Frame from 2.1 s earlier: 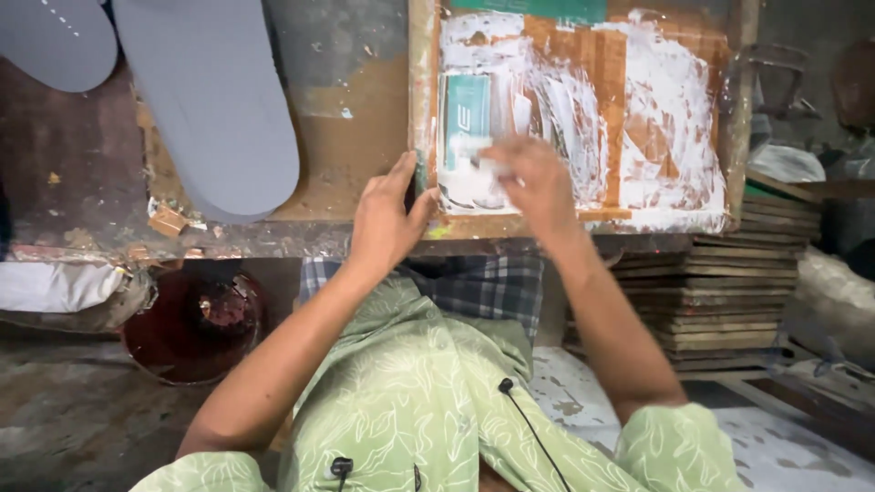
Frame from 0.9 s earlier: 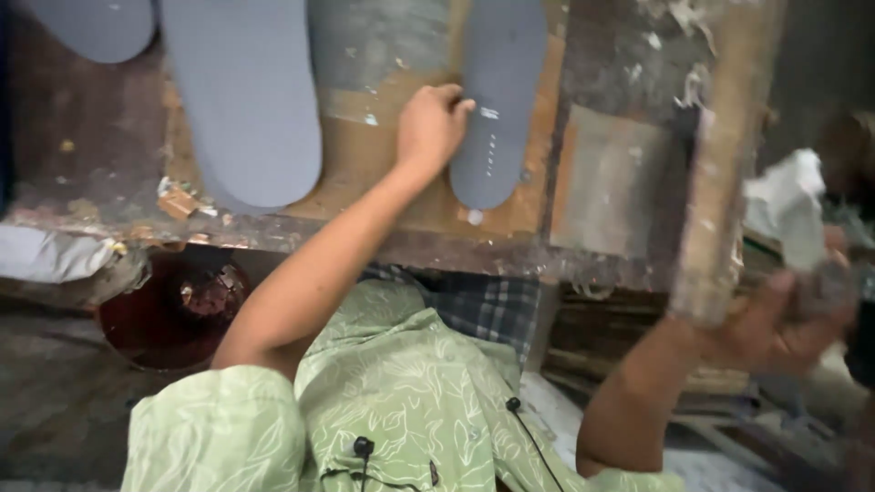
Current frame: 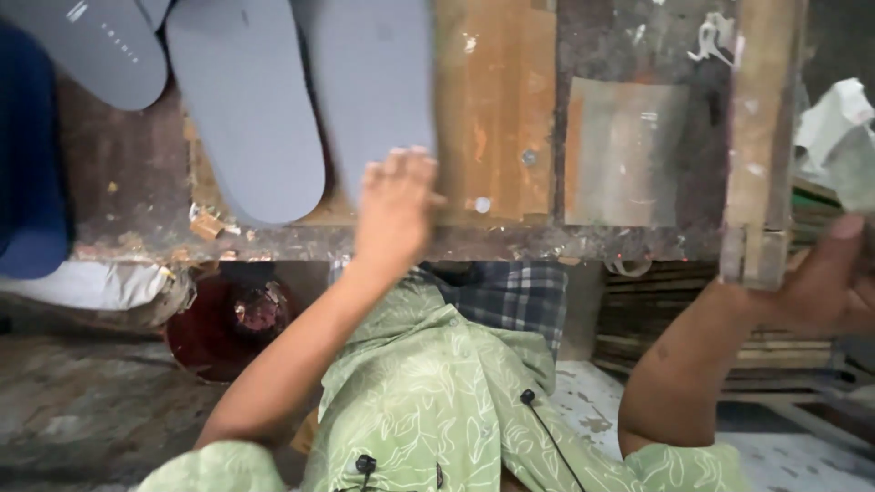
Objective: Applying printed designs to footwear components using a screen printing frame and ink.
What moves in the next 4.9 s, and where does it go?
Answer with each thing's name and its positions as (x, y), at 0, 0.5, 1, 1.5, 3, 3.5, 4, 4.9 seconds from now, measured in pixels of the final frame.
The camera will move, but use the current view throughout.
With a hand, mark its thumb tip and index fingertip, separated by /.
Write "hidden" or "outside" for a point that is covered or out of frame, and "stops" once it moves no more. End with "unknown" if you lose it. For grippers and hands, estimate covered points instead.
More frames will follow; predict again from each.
wooden screen printing frame: (763, 130) (783, 175) (593, 98) (607, 93) hidden hidden (809, 173) (602, 98)
small ink-covered squeegee: (845, 148) (872, 194) (525, 211) (499, 114) hidden hidden outside (512, 103)
gray insole: (376, 82) (487, 91) hidden hidden hidden hidden hidden hidden
gray insole: (249, 96) (249, 96) (249, 96) (249, 96) (239, 144) (426, 86) (496, 79) hidden
left hand: (428, 203)/(423, 156) (538, 248)/(530, 178) (457, 171)/(425, 138) (451, 198)/(430, 148) (290, 149)/(208, 101) (479, 196)/(468, 146) (550, 250)/(536, 177) (454, 188)/(432, 150)
right hand: (835, 233)/(822, 240) (872, 252)/(858, 224) (534, 217)/(518, 196) (505, 134)/(491, 117) unknown

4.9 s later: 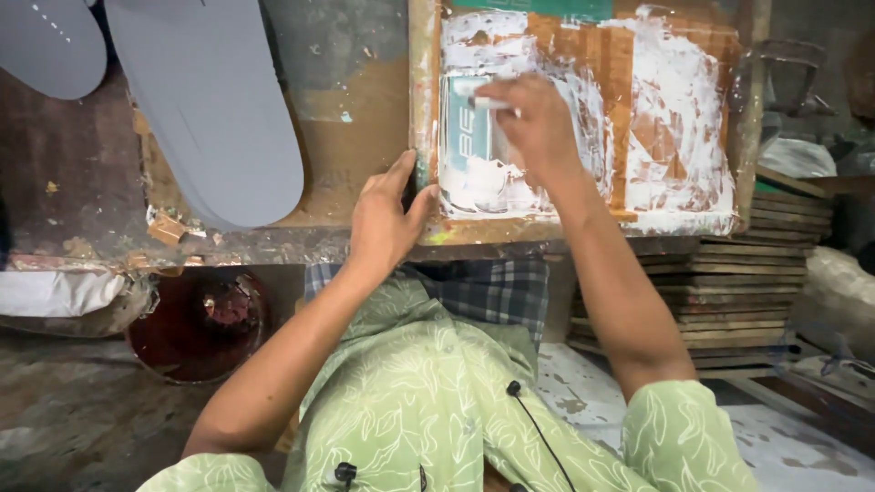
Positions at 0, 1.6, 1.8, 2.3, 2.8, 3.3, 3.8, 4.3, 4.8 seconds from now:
wooden screen printing frame: (585, 98) (803, 115) (801, 121) (825, 162) (659, 117) (594, 95) (591, 99) (747, 132) (809, 108)
small ink-covered squeegee: (492, 101) hidden hidden outside (655, 196) (505, 152) (487, 218) (838, 196) (845, 170)
gray insole: (208, 96) (208, 96) (245, 90) (477, 48) (499, 72) (493, 71) (488, 70) (485, 69) hidden
right hand: (495, 124)/(479, 106) (809, 245)/(844, 244) (819, 228)/(821, 236) outside/(847, 279) (675, 205)/(675, 180) (511, 168)/(501, 141) (503, 226)/(487, 205) (834, 261)/(871, 240) (815, 271)/(808, 276)

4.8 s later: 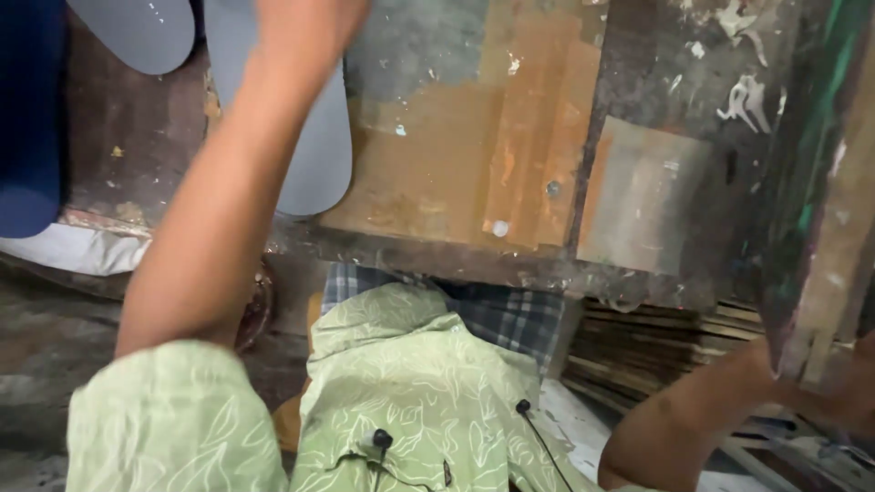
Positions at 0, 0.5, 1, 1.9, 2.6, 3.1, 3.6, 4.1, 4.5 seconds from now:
wooden screen printing frame: (823, 184) (787, 206) (738, 187) (637, 150) (727, 179) (767, 193) (804, 206) (808, 243) (670, 169)
small ink-covered squeegee: (855, 242) (861, 231) (740, 197) (543, 141) (784, 239) (823, 232) (859, 225) outside (672, 222)
gray insole: (312, 123) (466, 107) (532, 121) hidden (539, 115) hidden hidden hidden hidden
gray insole: hidden (303, 111) (303, 111) (303, 111) (303, 111) (303, 111) (330, 107) (526, 118) (532, 108)
right hand: (822, 341)/(815, 346) (850, 309)/(827, 310) unknown

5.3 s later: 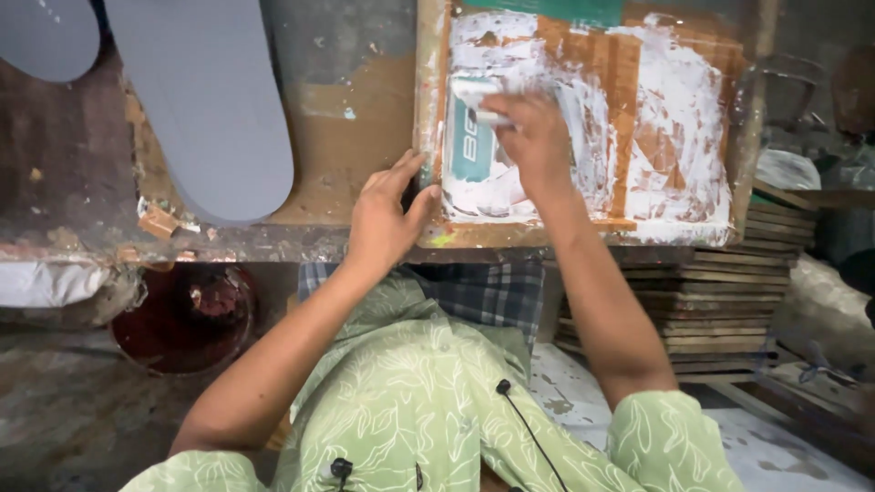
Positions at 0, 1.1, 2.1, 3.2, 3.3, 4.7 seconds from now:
wooden screen printing frame: (591, 107) (795, 173) (573, 91) (695, 121) (735, 111) (778, 191)
small ink-covered squeegee: (489, 112) (856, 196) (494, 204) (774, 171) (809, 170) (849, 201)
gray insole: hidden (470, 81) hidden (465, 71) (456, 63) hidden
gray insole: (205, 93) (205, 93) (205, 93) (205, 93) (205, 93) (471, 84)
left hand: (433, 191)/(418, 156) (464, 166)/(486, 137) (432, 180)/(395, 136) (437, 53)/(418, 33) (425, 42)/(404, 40) (530, 233)/(519, 160)
right hand: (499, 128)/(484, 107) (838, 276)/(830, 284) (508, 217)/(496, 191) (760, 224)/(792, 196) (798, 235)/(836, 211) (852, 251)/(835, 227)

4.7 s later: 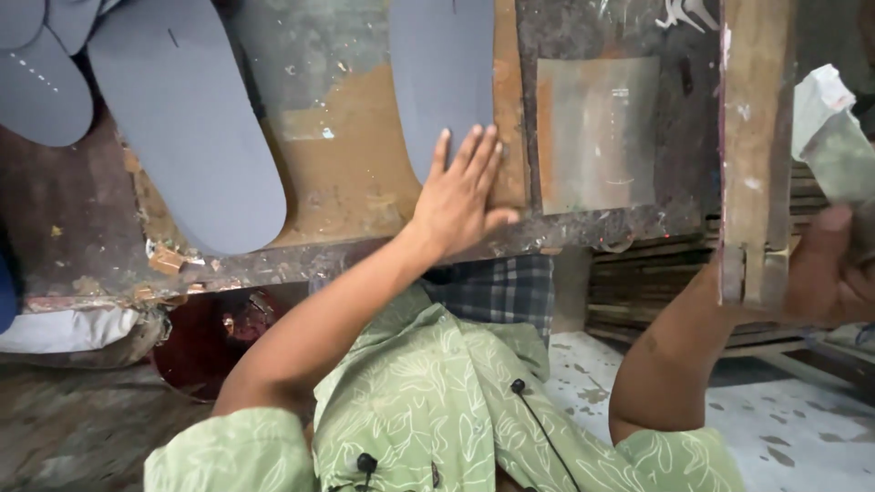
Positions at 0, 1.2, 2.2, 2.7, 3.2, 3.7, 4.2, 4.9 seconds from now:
wooden screen printing frame: (756, 137) (550, 68) (745, 54) (764, 91) (781, 124) (674, 118) (552, 74) (540, 72)
small ink-covered squeegee: (834, 137) (461, 72) (833, 122) (843, 118) (852, 115) (730, 137) (482, 186) (463, 202)
gray insole: (191, 116) (191, 116) (191, 116) (191, 116) (427, 52) (437, 79) hidden hidden
left hand: (515, 214)/(495, 141) (410, 182)/(385, 146) (404, 51)/(393, 48) (265, 176)/(183, 131) (503, 167)/(480, 103) (507, 227)/(495, 151) (425, 184)/(389, 150) (419, 192)/(397, 152)
right hand: (843, 191)/(822, 168) (469, 94)/(450, 71) (784, 205)/(826, 207) unknown

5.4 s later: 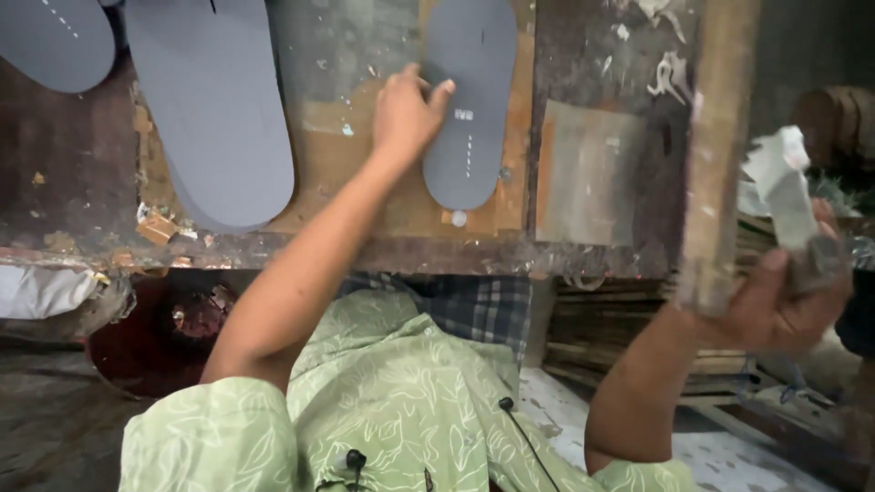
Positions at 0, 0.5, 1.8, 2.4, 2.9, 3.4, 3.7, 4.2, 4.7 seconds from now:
wooden screen printing frame: (718, 148) (747, 140) (611, 142) (571, 128) (580, 122) (587, 126) (699, 150) (727, 162) (756, 175)
small ink-covered squeegee: (790, 198) hidden (607, 216) (503, 240) (486, 124) (547, 202) (769, 205) (787, 194) (804, 184)
gray insole: (213, 98) (213, 98) (213, 98) (213, 98) (213, 98) (213, 98) (476, 99) hidden hidden
gray insole: hidden hidden (232, 109) (232, 109) (232, 109) (232, 109) (232, 109) (232, 109) (362, 104)
right hand: (784, 252)/(818, 226) (776, 274)/(776, 267) (611, 225)/(615, 197) (511, 249)/(500, 229) (491, 142)/(477, 124) (545, 238)/(536, 210) (761, 259)/(790, 240) unknown

